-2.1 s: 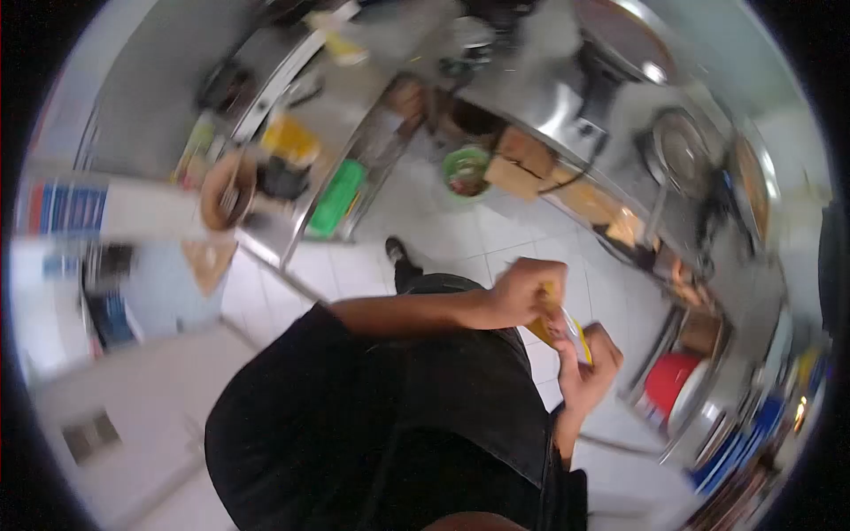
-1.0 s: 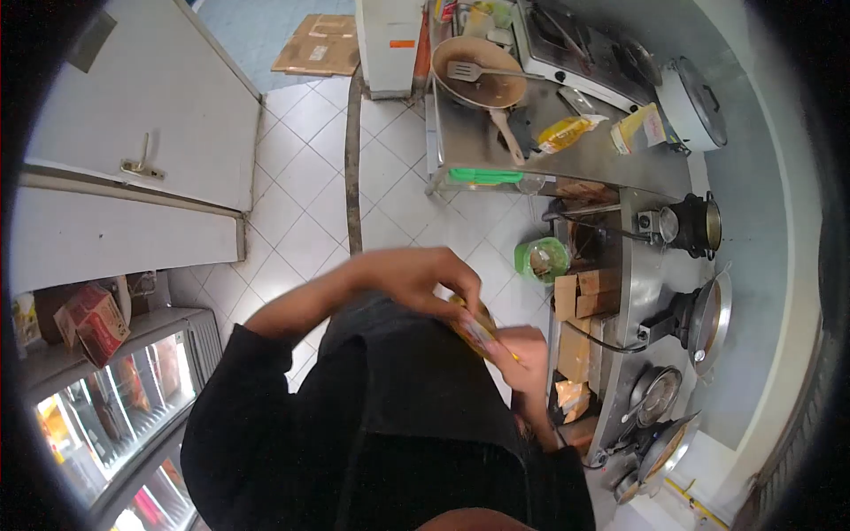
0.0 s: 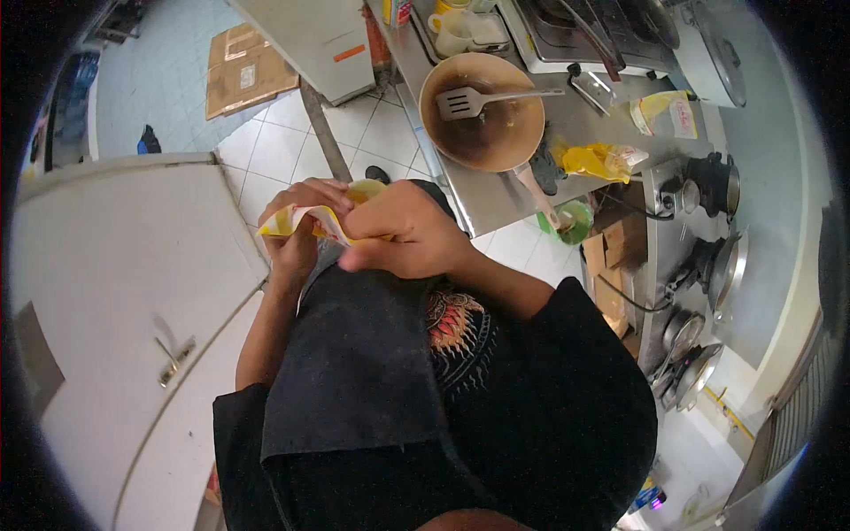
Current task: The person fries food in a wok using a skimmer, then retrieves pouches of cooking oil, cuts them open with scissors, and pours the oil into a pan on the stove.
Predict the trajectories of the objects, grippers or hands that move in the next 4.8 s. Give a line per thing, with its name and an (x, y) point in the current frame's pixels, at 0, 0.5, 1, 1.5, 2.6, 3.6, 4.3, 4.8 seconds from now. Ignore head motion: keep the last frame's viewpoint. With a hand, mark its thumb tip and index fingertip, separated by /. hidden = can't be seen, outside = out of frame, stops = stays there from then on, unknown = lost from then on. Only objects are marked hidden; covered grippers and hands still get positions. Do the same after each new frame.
yellow Sovia oil pouch: (325, 216) (262, 118) (239, 127) (226, 147) (525, 338) (668, 286) (677, 196) (690, 189)
black-handled scissors: hidden hidden (475, 193) (483, 201) (535, 401) (676, 321) (689, 213) (638, 159)
left hand: (303, 224)/(315, 208) (209, 102)/(232, 109) (197, 105)/(216, 114) (194, 121)/(217, 129) (537, 314)/(530, 313) (676, 268)/(668, 269) (674, 182)/(671, 183) (692, 183)/(683, 181)
right hand: (353, 265)/(384, 242) (453, 177)/(468, 167) (463, 196)/(480, 197) (475, 207)/(482, 209) (520, 411)/(544, 388) (662, 339)/(680, 314) (691, 226)/(690, 208) (647, 170)/(644, 164)

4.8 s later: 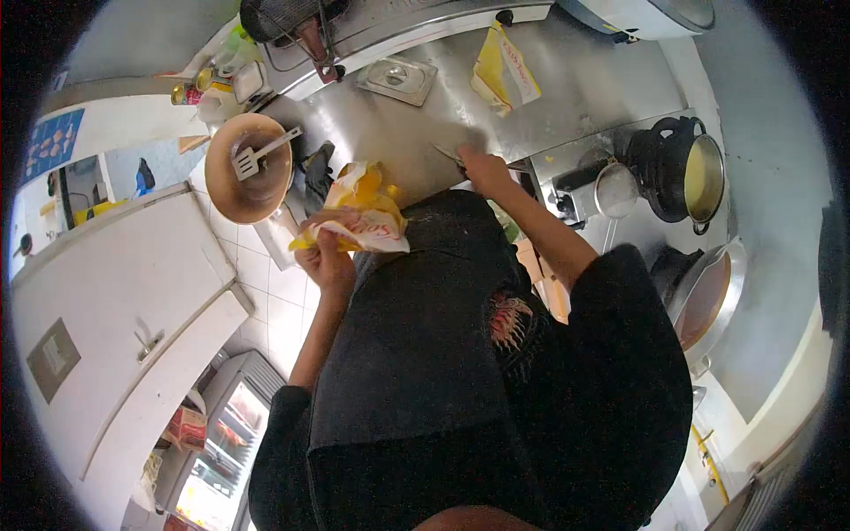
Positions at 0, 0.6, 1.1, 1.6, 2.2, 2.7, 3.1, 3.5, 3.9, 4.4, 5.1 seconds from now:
yellow Sovia oil pouch: (361, 226) (378, 224) (487, 230) (557, 28) outside outside outside outside outside outside outside
black-handled scissors: (452, 157) hidden hidden (445, 137) stops
left hand: (319, 227)/(334, 219) (326, 190)/(350, 201) (638, 219)/(585, 246) outside/(592, 9) outside outside outside outside outside outside outside
right hand: (472, 168)/(471, 160) (430, 177)/(389, 158) (540, 235)/(522, 171) (595, 41)/(577, 33) outside outside outside outside outside unknown

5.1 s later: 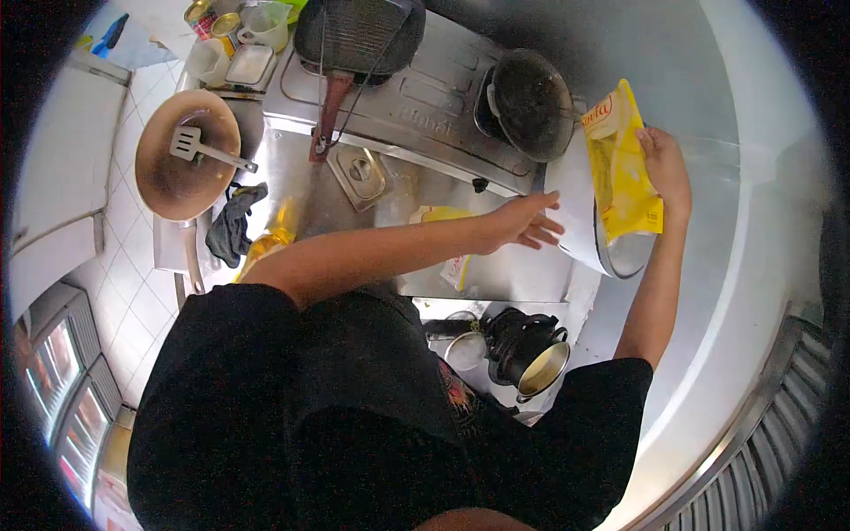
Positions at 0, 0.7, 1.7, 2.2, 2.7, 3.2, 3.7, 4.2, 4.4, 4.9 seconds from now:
yellow Sovia oil pouch: (620, 162) (639, 171) (570, 177) (548, 174) (469, 235) (347, 256) (316, 230) (322, 217) (325, 220) (345, 231)
large white rice cooker: (591, 206) (591, 206) (591, 206) (591, 206) (591, 206) (591, 206) (625, 210) (617, 204) (616, 205) (606, 204)
left hand: (555, 194)/(559, 212) (282, 202)/(314, 198) (257, 265)/(285, 248) (340, 259)/(362, 244) (506, 192)/(430, 237) (336, 246)/(337, 267) (294, 230)/(307, 222) (297, 224)/(308, 220) (302, 224)/(311, 218) (316, 235)/(326, 241)
right hand: (640, 129)/(641, 140) (661, 139)/(660, 148) (595, 167)/(596, 161) (560, 186)/(561, 183) (476, 253)/(490, 252) (388, 268)/(395, 255) (609, 174)/(620, 181) (615, 177)/(625, 186) (620, 181)/(631, 188) (528, 154)/(514, 159)

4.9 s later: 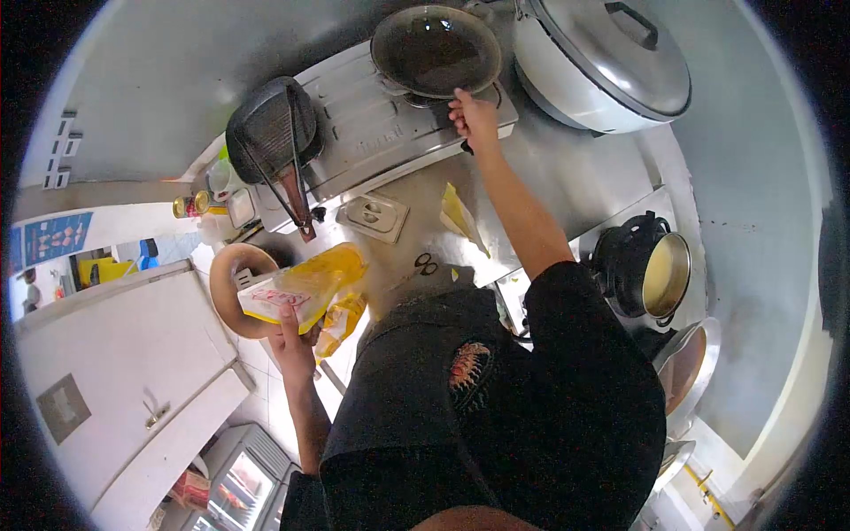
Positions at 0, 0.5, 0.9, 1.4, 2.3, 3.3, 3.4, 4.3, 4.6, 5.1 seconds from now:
yellow Sovia oil pouch: (305, 288) (308, 301) (313, 294) (316, 296) (322, 295) (326, 324) (322, 335) (280, 444) (270, 455) (247, 460)
left hand: (280, 305)/(300, 302) (287, 312)/(310, 315) (290, 313)/(313, 317) (295, 312)/(316, 314) (298, 310)/(320, 320) (308, 342)/(332, 351) (309, 348)/(333, 354) (294, 484)/(312, 480) (288, 485)/(302, 482) (243, 467)/(262, 466)
right hand: (458, 93)/(453, 108) (442, 90)/(439, 97) (432, 90)/(427, 93) (427, 91)/(422, 93) (475, 151)/(470, 161) (465, 152)/(477, 156) (464, 153)/(479, 154) (426, 351)/(429, 335) (391, 388)/(392, 378) (469, 289)/(487, 278)

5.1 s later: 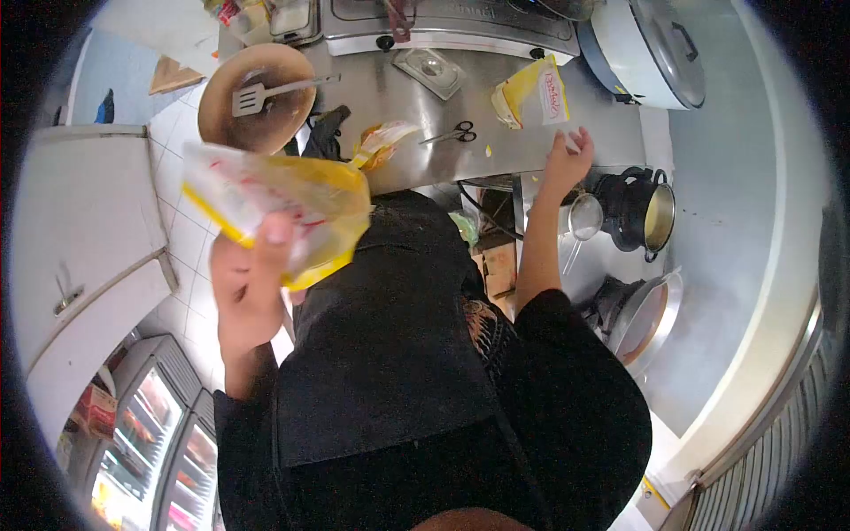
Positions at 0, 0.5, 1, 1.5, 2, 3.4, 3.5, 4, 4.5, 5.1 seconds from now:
yellow Sovia oil pouch: (282, 210) (312, 129) (294, 158) (288, 174) (303, 201) (318, 157) (319, 154) (315, 155) (310, 157) (306, 157)
nearly empty Sovia oil pouch: (531, 94) (546, 92) (607, 45) outside outside outside outside outside (605, 1) outside
left hand: (274, 217)/(300, 243) (212, 178)/(240, 172) (220, 195)/(252, 194) (246, 211)/(278, 215) (269, 234)/(304, 240) (284, 181)/(318, 195) (284, 179)/(317, 192) (281, 180)/(318, 198) (275, 186)/(312, 201) (272, 183)/(309, 196)
right hand: (557, 132)/(575, 128) (557, 108)/(552, 108) (634, 60)/(638, 61) outside outside outside outside outside (616, 11)/outside outside

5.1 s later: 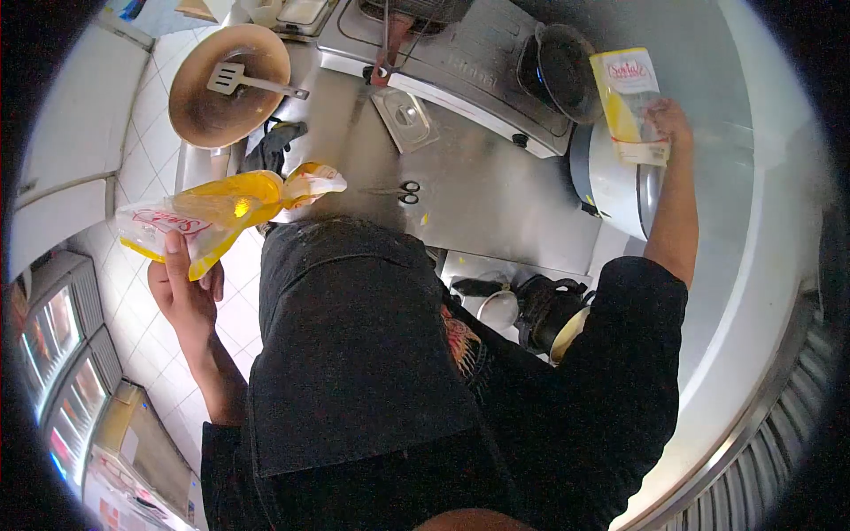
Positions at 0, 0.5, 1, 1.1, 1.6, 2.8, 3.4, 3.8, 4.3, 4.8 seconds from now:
yellow Sovia oil pouch: (199, 219) (197, 223) (289, 118) (331, 109) (346, 114) (407, 186) hidden hidden hidden hidden
nearly empty Sovia oil pouch: (631, 105) (632, 94) (641, 114) (644, 123) (633, 123) (639, 130) (627, 134) (628, 119) (620, 101) (618, 98)
left hand: (164, 236)/(197, 254) (174, 227)/(205, 250) (279, 104)/(269, 162) (324, 102)/(311, 142) (367, 127)/(346, 144) (585, 156)/(602, 138) (588, 128)/(585, 133) (587, 112)/(592, 130) (601, 107)/(616, 131) (596, 99)/(609, 122)
right hand: (645, 112)/(650, 105) (648, 103)/(654, 104) (651, 141)/(648, 138) (651, 148)/(648, 145) (641, 149)/(640, 145) (644, 152)/(644, 150) (608, 163)/(636, 194) (627, 155)/(648, 168) (621, 131)/(645, 144) (617, 136)/(635, 139)

